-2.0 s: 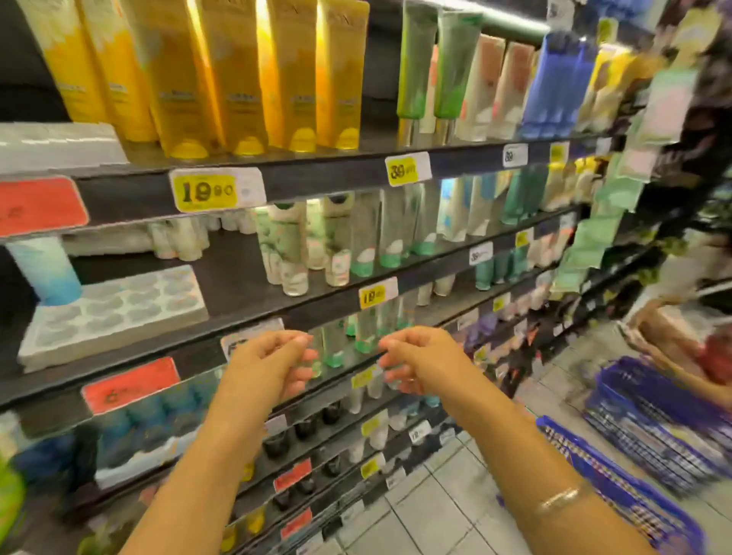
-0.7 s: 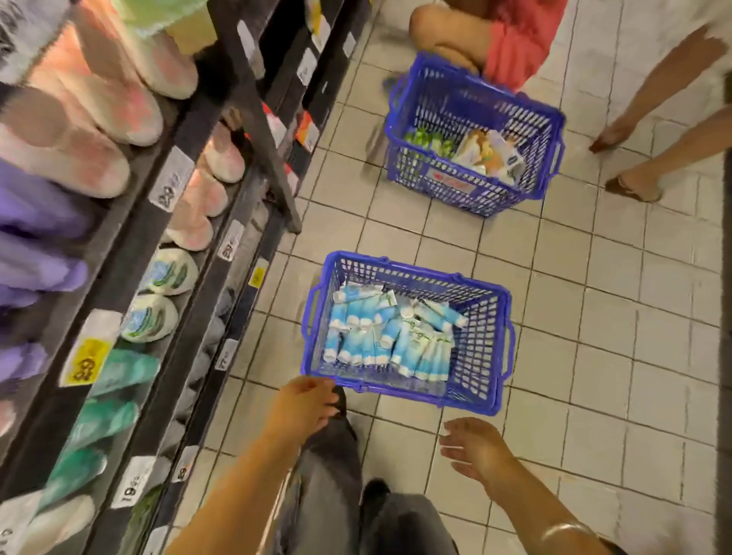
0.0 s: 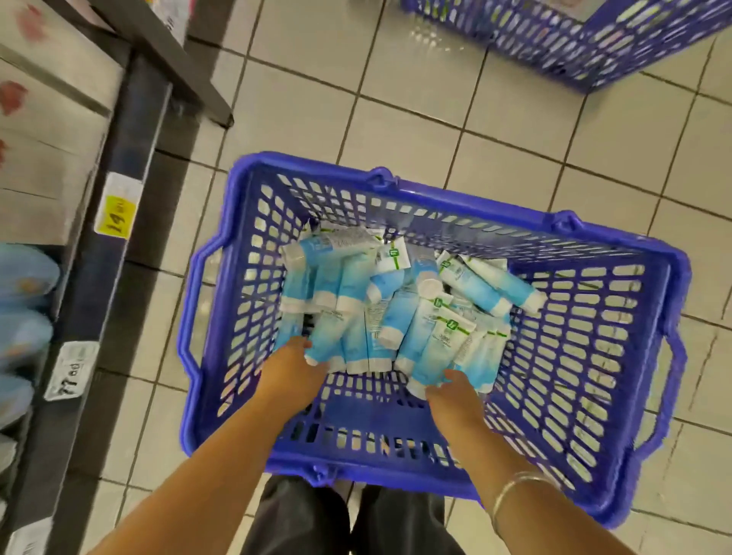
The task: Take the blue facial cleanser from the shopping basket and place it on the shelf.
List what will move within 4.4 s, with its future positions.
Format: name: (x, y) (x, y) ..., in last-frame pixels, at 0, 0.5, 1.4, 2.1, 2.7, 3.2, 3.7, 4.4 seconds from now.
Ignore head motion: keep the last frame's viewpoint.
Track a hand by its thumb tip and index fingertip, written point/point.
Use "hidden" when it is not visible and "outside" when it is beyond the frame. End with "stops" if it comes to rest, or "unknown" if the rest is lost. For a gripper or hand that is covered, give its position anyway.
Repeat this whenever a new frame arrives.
left hand: (323, 357)/(315, 345) (349, 351)/(324, 336) unknown
right hand: (432, 386)/(438, 372) (413, 350)/(435, 361) unknown

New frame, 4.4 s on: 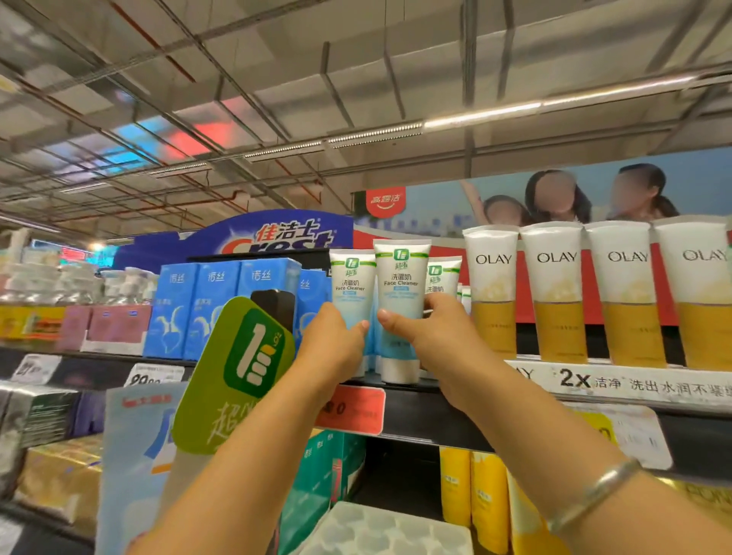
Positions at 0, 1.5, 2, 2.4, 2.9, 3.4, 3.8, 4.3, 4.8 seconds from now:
blue and white facial cleanser tube: (352, 307) (345, 307) (321, 315) hidden hidden hidden hidden hidden hidden
blue and white facial cleanser tube: (400, 310) (395, 314) (372, 316) hidden hidden hidden hidden hidden hidden
left hand: (364, 316)/(350, 310) (355, 338)/(326, 312) (380, 358)/(384, 349) outside unknown
right hand: (376, 307)/(390, 297) (382, 328)/(407, 314) (421, 362)/(411, 374) outside unknown

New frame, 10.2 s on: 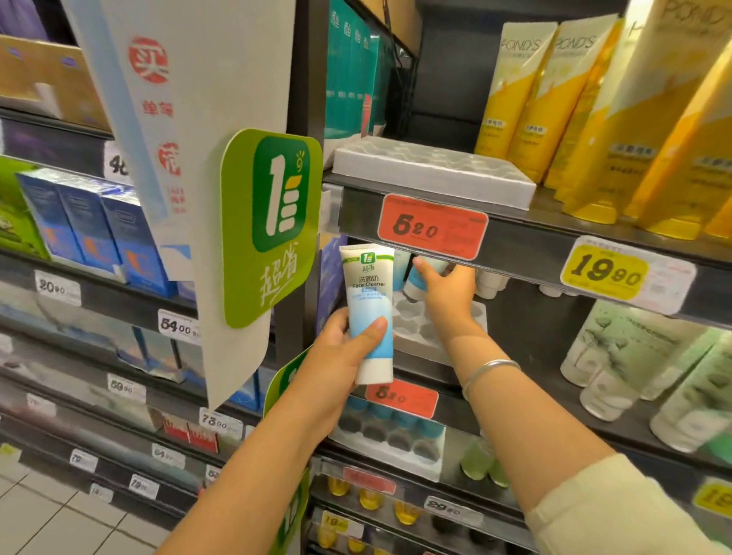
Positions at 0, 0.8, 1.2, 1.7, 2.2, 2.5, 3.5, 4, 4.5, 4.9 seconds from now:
blue and white facial cleanser tube: (369, 314) (374, 315) (389, 310) (423, 309) (459, 296) (465, 291) (456, 286) (450, 286) stops
left hand: (383, 319)/(381, 305) (390, 320)/(384, 302) (405, 311)/(400, 298) (434, 314)/(430, 292) (392, 334)/(392, 311) (389, 338)/(396, 321) (393, 343)/(395, 327) (393, 344)/(395, 328) (394, 340)/(395, 322) (431, 335)/(433, 341)
right hand: (415, 258)/(426, 260) (407, 280)/(424, 269) (416, 275)/(410, 280) (424, 297)/(415, 289) (468, 281)/(465, 278) (476, 277)/(474, 283) (457, 271)/(460, 272) (445, 278)/(455, 274) (455, 297)/(465, 286) (539, 369)/(527, 365)

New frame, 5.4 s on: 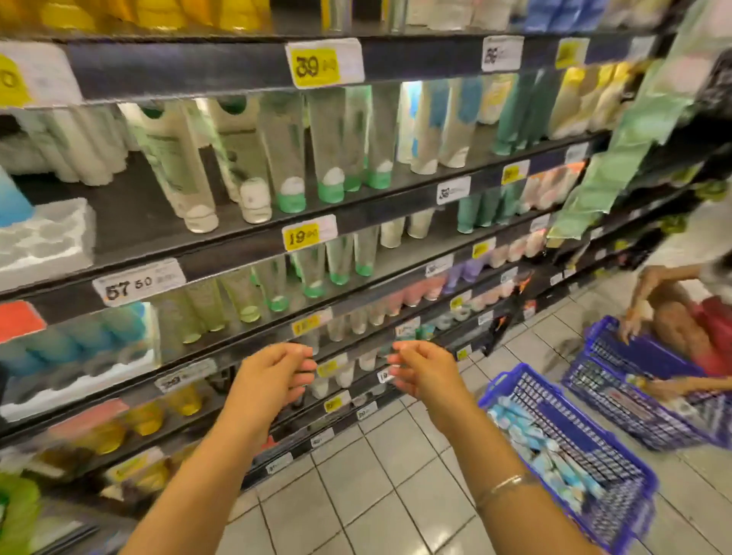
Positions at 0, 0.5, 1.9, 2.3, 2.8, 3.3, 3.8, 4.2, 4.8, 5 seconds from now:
blue and white facial cleanser tube: hidden hidden (526, 407) (525, 411) (520, 415) (562, 362) (555, 288) (526, 315) (294, 404) (133, 448)
blue and white facial cleanser tube: hidden hidden (555, 445) (549, 448) (560, 459) (594, 379) (606, 303) (570, 304) (360, 338) (245, 338)
left hand: (300, 349)/(318, 353) (511, 417)/(520, 423) (513, 411)/(512, 413) (516, 413)/(512, 401) (515, 421)/(509, 414) (563, 373)/(561, 373) (561, 300)/(549, 301) (527, 329)/(510, 322) (297, 412)/(288, 382) (150, 447)/(165, 408)
right hand: (396, 346)/(390, 350) (581, 466)/(583, 464) (556, 451)/(552, 454) (542, 444)/(548, 456) (550, 458)/(552, 458) (593, 383)/(579, 384) (604, 302)/(586, 303) (562, 306)/(551, 307) (356, 329)/(322, 341) (242, 330)/(212, 337)

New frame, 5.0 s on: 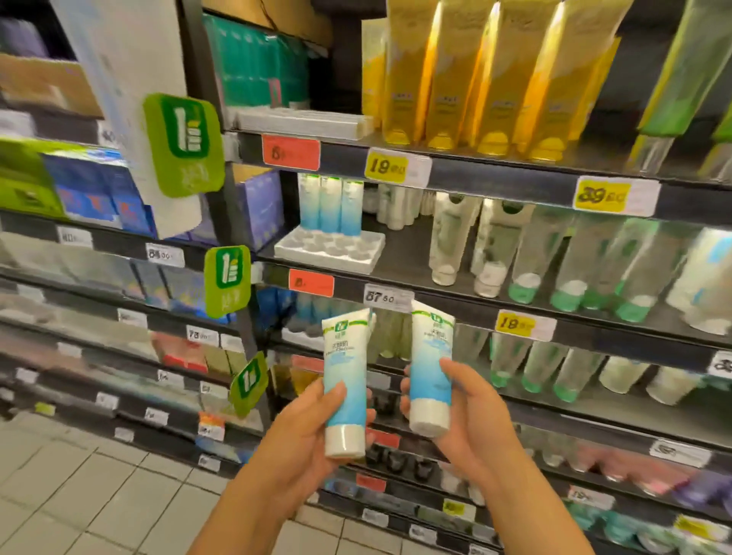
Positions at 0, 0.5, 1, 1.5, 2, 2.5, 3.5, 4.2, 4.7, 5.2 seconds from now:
blue and white facial cleanser tube: (345, 383) (293, 293) (296, 245) (288, 237) (293, 233) (307, 227) (307, 227) (312, 222) (312, 222) hidden
blue and white facial cleanser tube: (431, 367) (378, 241) (371, 218) (366, 214) (361, 212) (361, 212) (361, 212) (361, 212) (361, 212) hidden
left hand: (349, 391)/(362, 378) (295, 298)/(307, 285) (300, 244)/(307, 235) (285, 235)/(299, 227) (287, 228)/(302, 218) (308, 222)/(304, 198) (306, 227)/(299, 212) (302, 222)/(291, 206) (395, 344)/(400, 341) outside
right hand: (433, 361)/(409, 354) (379, 239)/(370, 236) (375, 206)/(385, 202) (364, 221)/(377, 215) (371, 222)/(387, 216) (299, 198)/(299, 195) (291, 198)/(304, 215) (364, 234)/(355, 233) (467, 411)/(456, 413) outside

